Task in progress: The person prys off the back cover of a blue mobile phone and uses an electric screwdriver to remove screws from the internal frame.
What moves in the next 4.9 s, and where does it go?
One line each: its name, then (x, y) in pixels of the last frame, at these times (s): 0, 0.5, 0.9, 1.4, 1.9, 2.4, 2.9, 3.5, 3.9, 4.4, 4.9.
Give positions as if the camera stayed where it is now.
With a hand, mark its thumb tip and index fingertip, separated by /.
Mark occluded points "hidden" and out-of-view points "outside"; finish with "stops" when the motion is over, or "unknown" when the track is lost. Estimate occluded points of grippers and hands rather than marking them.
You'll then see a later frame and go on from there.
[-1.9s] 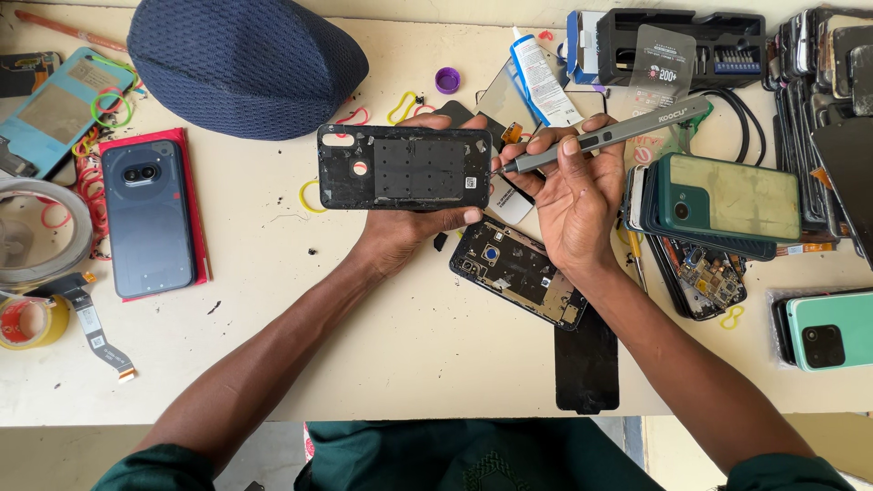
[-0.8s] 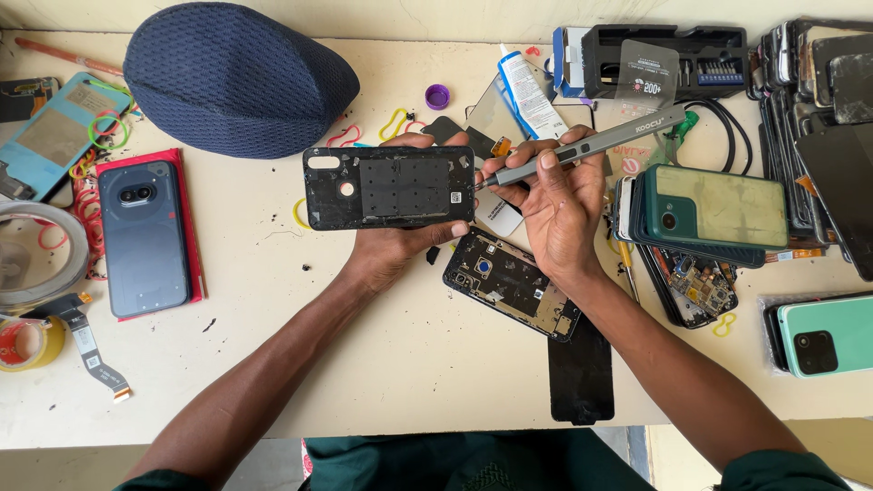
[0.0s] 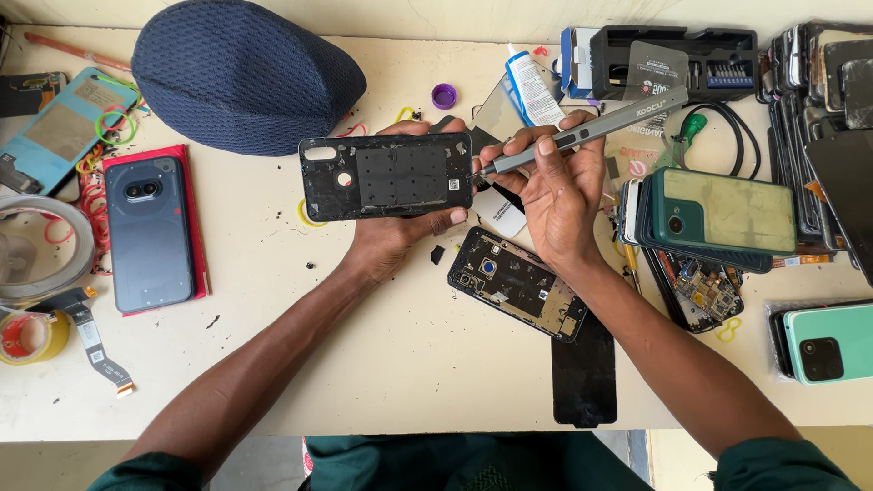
black phone back cover: (386, 176) (386, 176) (388, 173) (389, 172) (386, 171) (388, 170) (388, 170) (386, 170) (387, 169) (379, 170) (399, 86)
gray electric screwdriver: (585, 132) (582, 137) (582, 138) (583, 138) (580, 139) (580, 138) (578, 140) (577, 138) (578, 135) (583, 129) (570, 62)
left hand: (462, 216)/(427, 134) (462, 221)/(429, 137) (460, 221)/(430, 139) (461, 219)/(432, 139) (460, 218)/(430, 136) (459, 218)/(427, 135) (457, 217)/(427, 134) (457, 215)/(424, 134) (456, 214)/(424, 133) (458, 207)/(413, 127) (477, 136)/(436, 50)
right hand: (543, 142)/(553, 123) (544, 146)/(554, 128) (542, 146)/(554, 128) (542, 146)/(554, 130) (540, 147)/(552, 129) (538, 148)/(550, 132) (538, 149)/(549, 133) (538, 148)/(548, 132) (538, 145)/(547, 130) (545, 140)/(553, 120) (538, 64)/(539, 53)

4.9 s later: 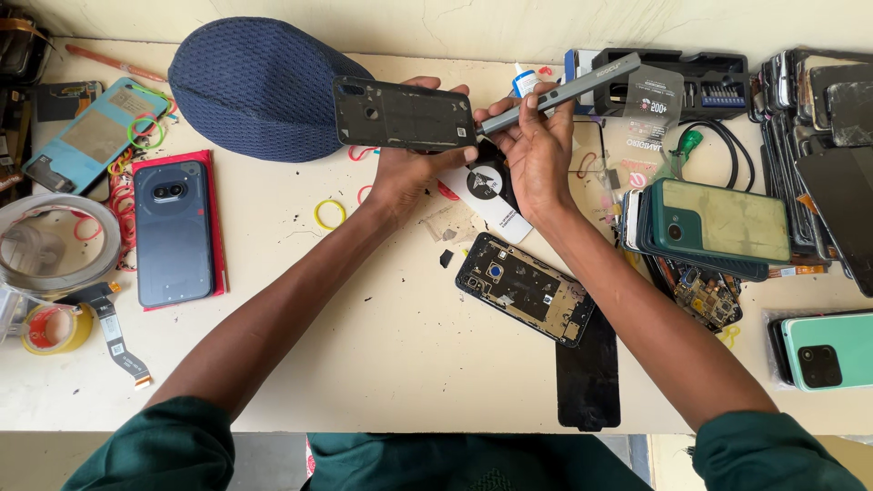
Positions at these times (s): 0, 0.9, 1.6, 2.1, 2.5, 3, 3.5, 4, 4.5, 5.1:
black phone back cover: (405, 115) (403, 127) (388, 138) (387, 159) (400, 177) stops
gray electric screwdriver: (559, 94) (556, 91) (566, 96) (587, 109) (567, 146) (564, 151) stops
left hand: (476, 159)/(439, 84) (482, 165)/(440, 99) (473, 181)/(430, 97) (466, 191)/(423, 113) (471, 215)/(434, 138) stops
right hand: (531, 96)/(532, 86) (516, 101)/(523, 93) (521, 111)/(527, 97) (556, 114)/(558, 101) (540, 149)/(541, 142) (541, 154)/(541, 146) (540, 161)/(541, 151) stops

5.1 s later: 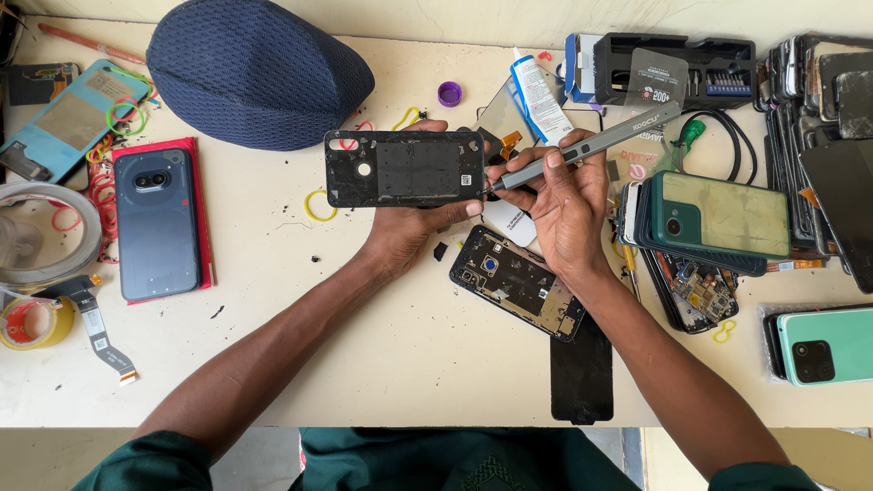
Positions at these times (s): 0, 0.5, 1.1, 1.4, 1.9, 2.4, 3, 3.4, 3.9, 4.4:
left hand: (476, 213)/(443, 132) (477, 214)/(444, 132) (483, 213)/(451, 131) (483, 213)/(449, 129) (482, 213)/(446, 130) (480, 214)/(445, 130) (480, 213)/(447, 130) (479, 216)/(445, 131) (479, 216)/(444, 130) (484, 215)/(467, 168)

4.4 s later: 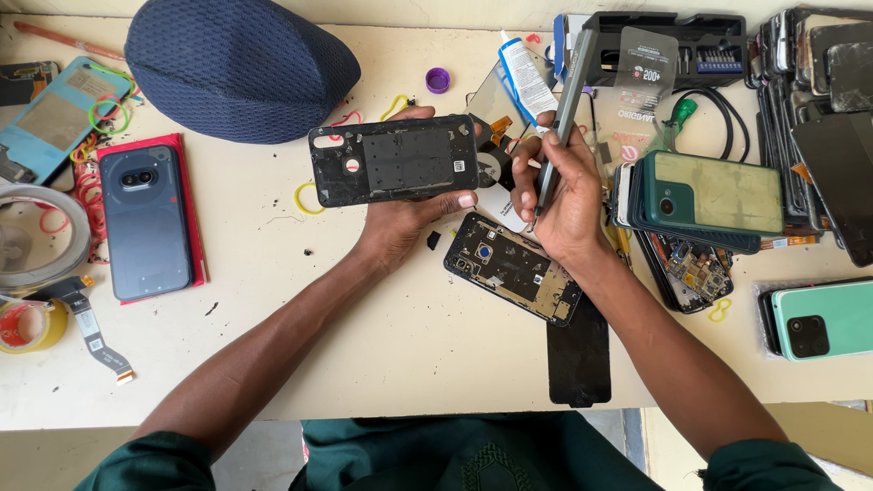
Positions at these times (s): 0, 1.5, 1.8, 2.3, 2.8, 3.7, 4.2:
black phone back cover: (394, 160) (419, 210) (424, 217) (435, 213) (442, 219) stops
gray electric screwdriver: (562, 125) (512, 128) (535, 117) (577, 119) (573, 128) stops
left hand: (474, 203)/(455, 156) (424, 177)/(472, 133) (431, 169)/(445, 138) (437, 162)/(458, 127) (449, 169)/(468, 143) stops
right hand: (554, 132)/(540, 123) (506, 157)/(487, 141) (527, 144)/(504, 114) (572, 116)/(557, 116) (554, 122)/(549, 124) (545, 132)/(543, 123) (545, 131)/(543, 126)

